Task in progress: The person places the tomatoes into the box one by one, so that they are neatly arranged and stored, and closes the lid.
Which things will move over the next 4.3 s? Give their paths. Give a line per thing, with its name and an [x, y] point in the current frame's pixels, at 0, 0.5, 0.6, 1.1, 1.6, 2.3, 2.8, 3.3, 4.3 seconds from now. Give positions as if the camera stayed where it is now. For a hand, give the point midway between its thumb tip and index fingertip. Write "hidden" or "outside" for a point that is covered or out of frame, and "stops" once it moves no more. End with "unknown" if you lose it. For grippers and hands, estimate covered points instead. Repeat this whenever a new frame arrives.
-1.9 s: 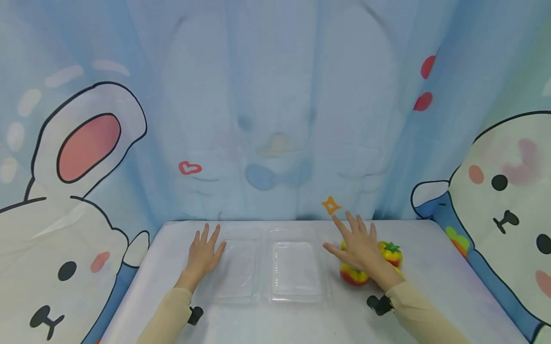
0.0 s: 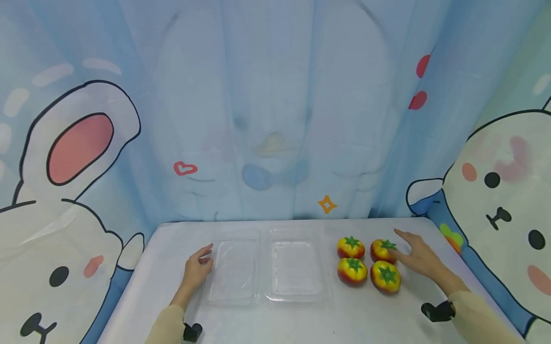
red and yellow tomato: [384, 251] [384, 251] [384, 251] [383, 251] [386, 249] [380, 232] [342, 222] [306, 229] [284, 247]
right hand: [402, 239] [402, 245] [400, 246] [397, 248] [399, 245] [393, 228] [358, 218] [321, 226] [298, 244]

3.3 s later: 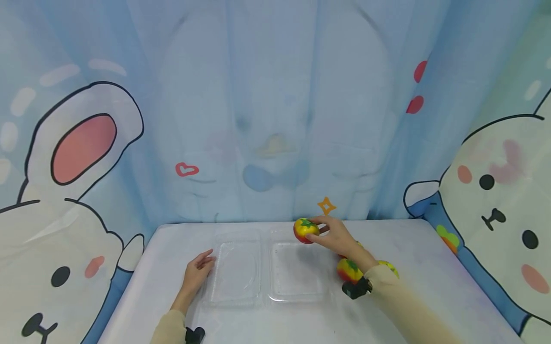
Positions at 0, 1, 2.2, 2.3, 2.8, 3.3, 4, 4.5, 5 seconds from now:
red and yellow tomato: [307, 230] [284, 248] stops
right hand: [321, 227] [299, 245] [298, 248] [299, 248] [303, 244] [316, 230] [351, 220] [356, 231] [358, 241]

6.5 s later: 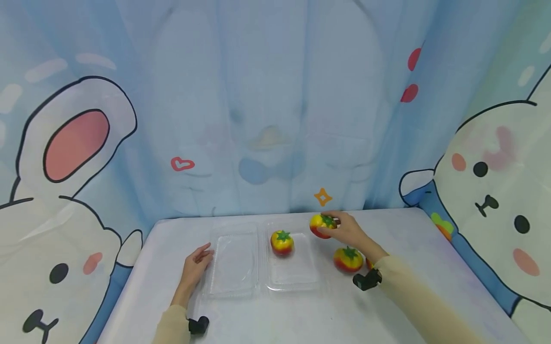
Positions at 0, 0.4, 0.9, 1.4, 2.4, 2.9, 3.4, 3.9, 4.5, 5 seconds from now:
red and yellow tomato: [323, 226] [312, 227] [307, 231] [304, 232] [302, 235] [303, 234] [303, 235] [304, 236] stops
right hand: [333, 219] [322, 222] [318, 225] [316, 226] [314, 229] [315, 229] stops

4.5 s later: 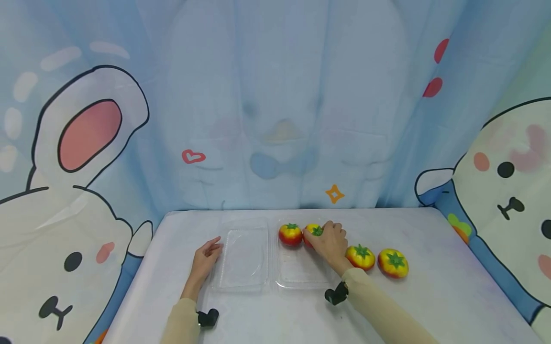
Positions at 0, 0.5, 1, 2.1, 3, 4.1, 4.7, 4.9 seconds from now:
red and yellow tomato: [393, 264] [393, 264] [393, 264] [393, 264] [393, 264] [396, 252] [372, 237] [360, 234]
right hand: [329, 229] [327, 230] [328, 233] [359, 217] [397, 246] [403, 243] [382, 228] [371, 226]

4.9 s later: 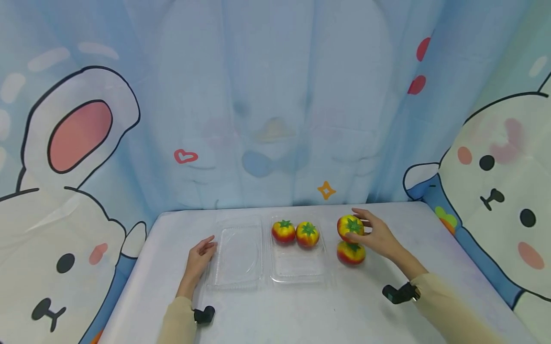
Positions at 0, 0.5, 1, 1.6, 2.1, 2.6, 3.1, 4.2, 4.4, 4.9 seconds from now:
red and yellow tomato: [350, 228] [310, 236] [291, 253] [287, 261] stops
right hand: [361, 220] [323, 227] [303, 244] [298, 251] [301, 243] [300, 235] [302, 234] [370, 224] [370, 235] [368, 248]

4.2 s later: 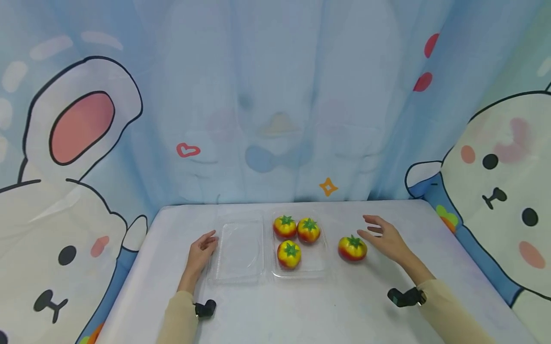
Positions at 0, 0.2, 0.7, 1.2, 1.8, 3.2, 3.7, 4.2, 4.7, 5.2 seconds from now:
red and yellow tomato: [352, 248] [352, 248] [352, 248] [351, 248] [353, 241] [323, 235] [314, 243] [312, 247] stops
right hand: [371, 221] [372, 232] [369, 245] [367, 242] [369, 236] [341, 230] [331, 238] [329, 242] [329, 245] [329, 246]

